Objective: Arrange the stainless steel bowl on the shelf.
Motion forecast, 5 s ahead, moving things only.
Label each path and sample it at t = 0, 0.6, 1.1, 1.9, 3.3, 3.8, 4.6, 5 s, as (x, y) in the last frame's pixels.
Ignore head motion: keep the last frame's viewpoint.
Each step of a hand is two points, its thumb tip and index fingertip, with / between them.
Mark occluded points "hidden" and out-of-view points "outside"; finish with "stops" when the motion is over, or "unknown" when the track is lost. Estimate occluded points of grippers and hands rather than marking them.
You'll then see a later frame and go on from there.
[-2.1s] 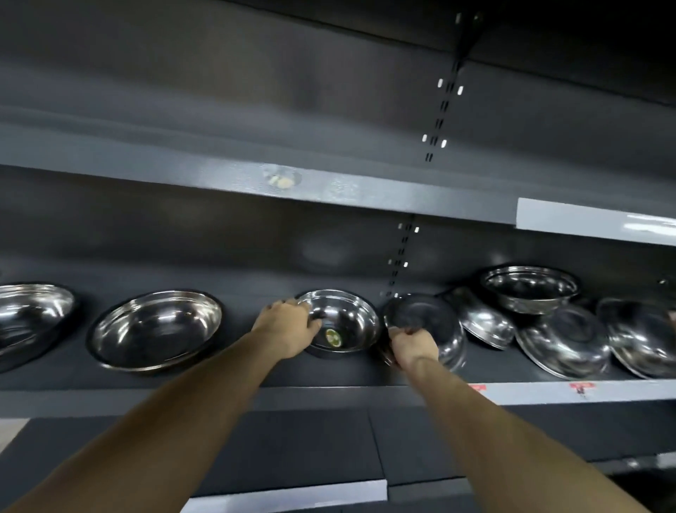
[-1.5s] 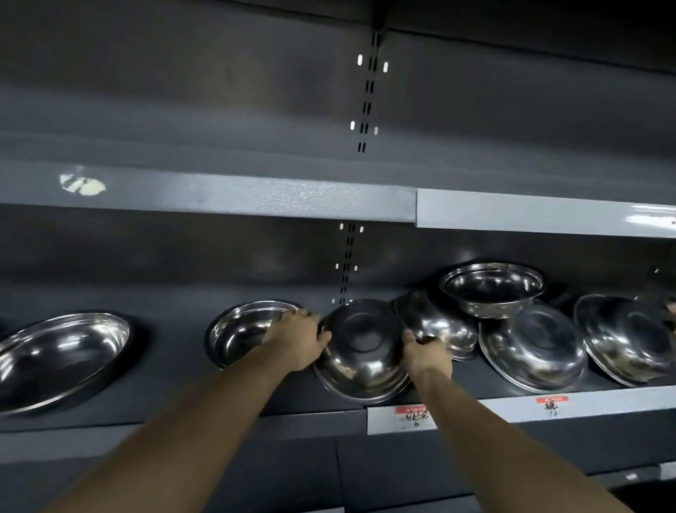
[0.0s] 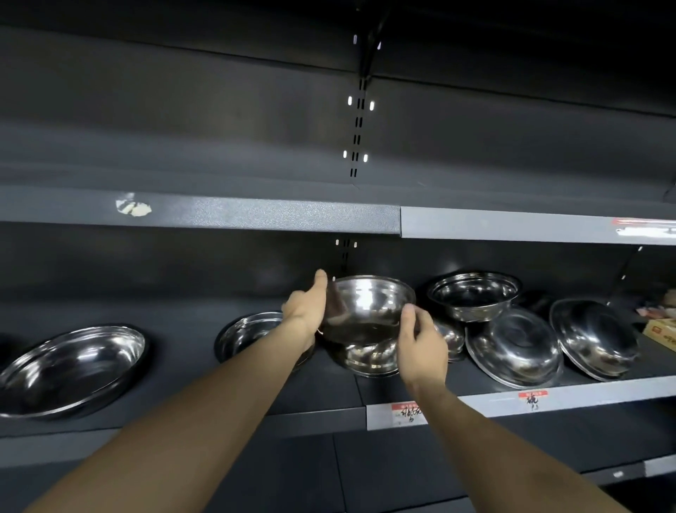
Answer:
stainless steel bowl: (365, 309) (356, 326) (303, 318) (270, 342) (258, 351) stops
stainless steel bowl: (474, 294) (474, 294) (474, 294) (474, 294) (473, 295) (475, 294) (371, 288) (299, 302)
left hand: (320, 270)/(312, 297) (324, 312)/(305, 288) (247, 306)/(237, 300) (216, 327)/(209, 323) (416, 328)/(402, 318) (406, 333)/(393, 320) (311, 324)/(293, 306) (237, 340)/(216, 323)
right hand: (409, 307)/(402, 311) (406, 330)/(395, 339) (344, 332)/(336, 332) (309, 345)/(302, 354) (480, 306)/(492, 324) (482, 302)/(485, 312) (391, 305)/(377, 319) (317, 321)/(307, 334)

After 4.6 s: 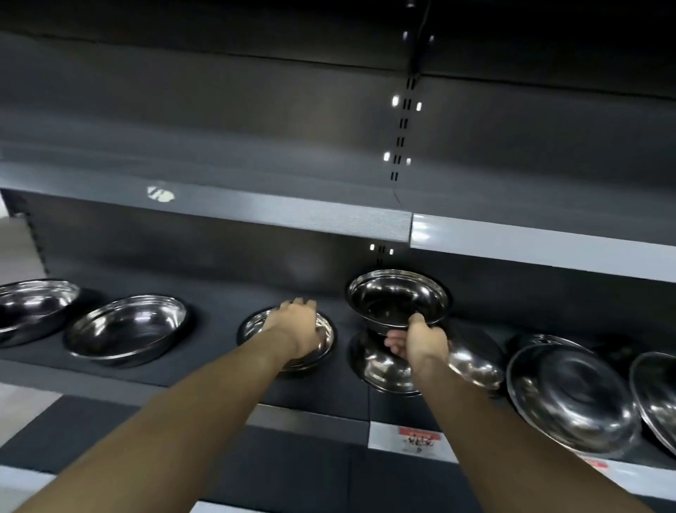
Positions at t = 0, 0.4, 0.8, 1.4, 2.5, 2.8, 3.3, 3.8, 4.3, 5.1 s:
stainless steel bowl: (397, 299) (321, 302) (294, 316) (285, 331) (282, 338) stops
stainless steel bowl: (473, 355) (473, 355) (473, 355) (473, 355) (473, 355) (473, 355) (467, 354) (466, 356) (451, 346) (475, 328)
left hand: (323, 325)/(311, 304) (249, 327)/(237, 308) (222, 330)/(212, 311) (217, 334)/(208, 313) (333, 343)/(325, 333) (404, 352)/(393, 333) (450, 352)/(434, 337) (456, 337)/(435, 321) (446, 319)/(418, 303) (435, 333)/(440, 319)
right hand: (413, 320)/(396, 333) (332, 324)/(322, 334) (308, 336)/(294, 350) (301, 343)/(288, 363) (393, 363)/(395, 365) (457, 363)/(454, 371) (493, 362)/(494, 365) (486, 347)/(485, 374) (474, 346)/(473, 361) (572, 339)/(522, 360)

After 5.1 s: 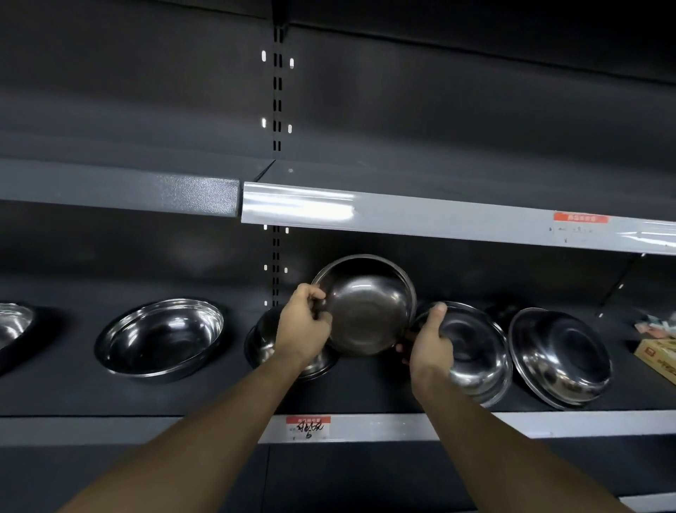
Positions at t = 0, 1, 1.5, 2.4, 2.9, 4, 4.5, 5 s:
stainless steel bowl: (363, 304) (371, 326) (362, 328) (350, 333) stops
steel bowl with green sticker: (280, 344) (280, 344) (280, 344) (281, 339) (274, 340) (270, 348) (266, 338) (283, 291)
left hand: (322, 313)/(325, 298) (312, 309)/(306, 301) (279, 315)/(274, 307) (268, 327)/(252, 316) (268, 324)/(242, 318) (230, 326)/(225, 323) (223, 317)/(225, 325) (211, 277)/(237, 285)
right hand: (446, 306)/(408, 331) (397, 337)/(404, 347) (374, 347)/(379, 354) (288, 334)/(298, 348) (291, 325)/(306, 344) (293, 329)/(307, 353) (279, 310)/(304, 338) (326, 326)/(332, 296)

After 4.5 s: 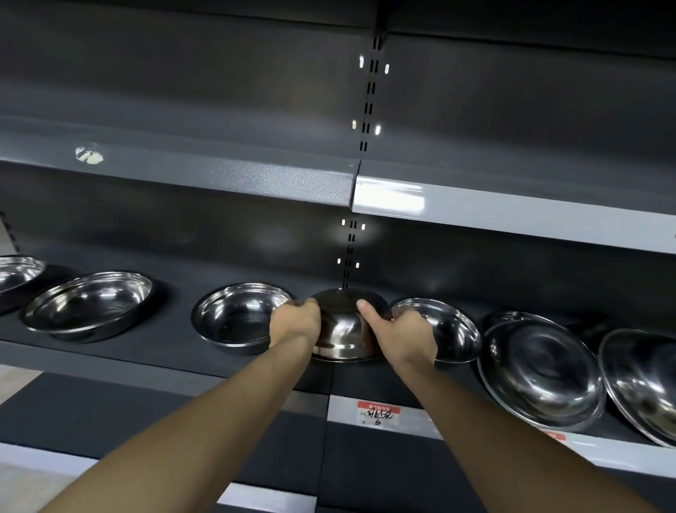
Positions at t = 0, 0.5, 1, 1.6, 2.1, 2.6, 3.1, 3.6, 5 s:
steel bowl with green sticker: (345, 325) (363, 282) (365, 302) (407, 287) (448, 309) (439, 321) (431, 327) (435, 332) (435, 332)
left hand: (308, 301)/(306, 309) (303, 263)/(320, 273) (326, 303)/(316, 288) (315, 301)/(303, 282) (353, 311)/(345, 288) (360, 317)/(352, 291) (374, 320)/(365, 299) (458, 350)/(452, 323) (521, 337)/(496, 336)
right hand: (362, 298)/(381, 328) (402, 320)/(409, 292) (405, 307)/(405, 321) (447, 309)/(441, 315) (486, 324)/(475, 332) (469, 344)/(460, 340) (463, 346)/(462, 353) (559, 376)/(566, 382) (572, 355)/(574, 361)

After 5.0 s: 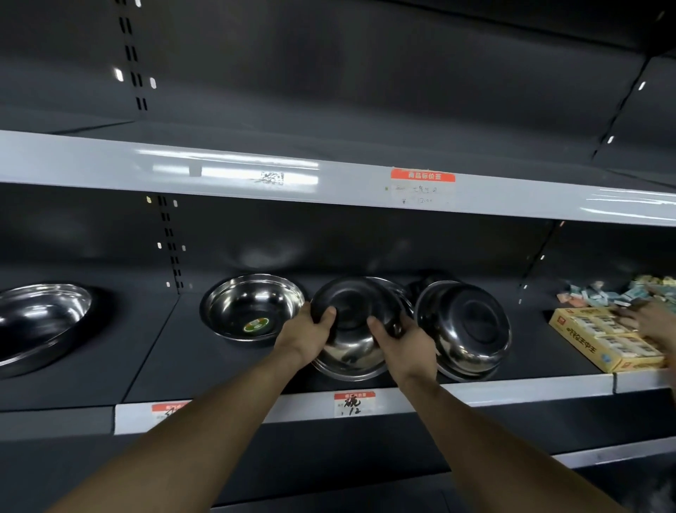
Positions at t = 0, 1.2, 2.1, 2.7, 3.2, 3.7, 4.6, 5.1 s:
stainless steel bowl: (355, 327) (359, 316) (324, 295) (256, 297) (254, 307) stops
left hand: (332, 305)/(320, 307) (317, 308)/(303, 284) (222, 316)/(210, 303) (162, 323)/(153, 305) (170, 314)/(163, 300) (234, 318)/(229, 304) (437, 338)/(418, 321) (457, 336)/(435, 318)
right hand: (372, 316)/(383, 320) (410, 321)/(404, 337) (368, 305)/(356, 318) (288, 301)/(286, 312) (281, 315)/(274, 334) (314, 317)/(324, 322) (509, 328)/(507, 336) (495, 321)/(497, 328)

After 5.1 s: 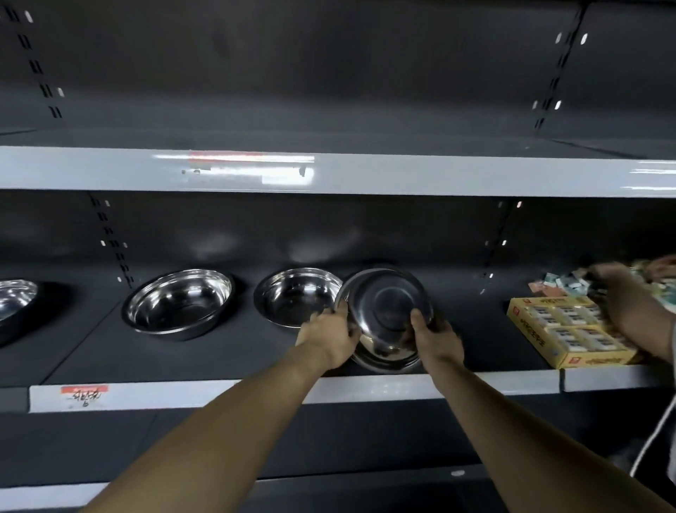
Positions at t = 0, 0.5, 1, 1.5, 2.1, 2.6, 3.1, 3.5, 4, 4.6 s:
stainless steel bowl: (387, 312) (400, 286) (343, 283) (305, 292) (299, 281) (299, 294) stops
stainless steel bowl: (384, 362) (384, 362) (384, 362) (384, 362) (384, 362) (384, 362) (384, 362) (384, 362) (397, 281) (414, 279)
left hand: (358, 326)/(346, 307) (357, 295)/(353, 278) (273, 246)/(282, 268) (249, 276)/(251, 282) (201, 305)/(200, 297) (208, 301)/(207, 289) (221, 303)/(220, 293) (287, 296)/(285, 286) (364, 286)/(349, 279) (382, 285)/(360, 294)
right hand: (414, 311)/(427, 319) (458, 286)/(455, 294) (428, 273)/(399, 286) (360, 297)/(357, 300) (336, 288)/(341, 292) (333, 296)/(343, 303) (334, 307)/(336, 315) (389, 307)/(398, 316) (426, 287)/(428, 303) (424, 283)/(424, 315)

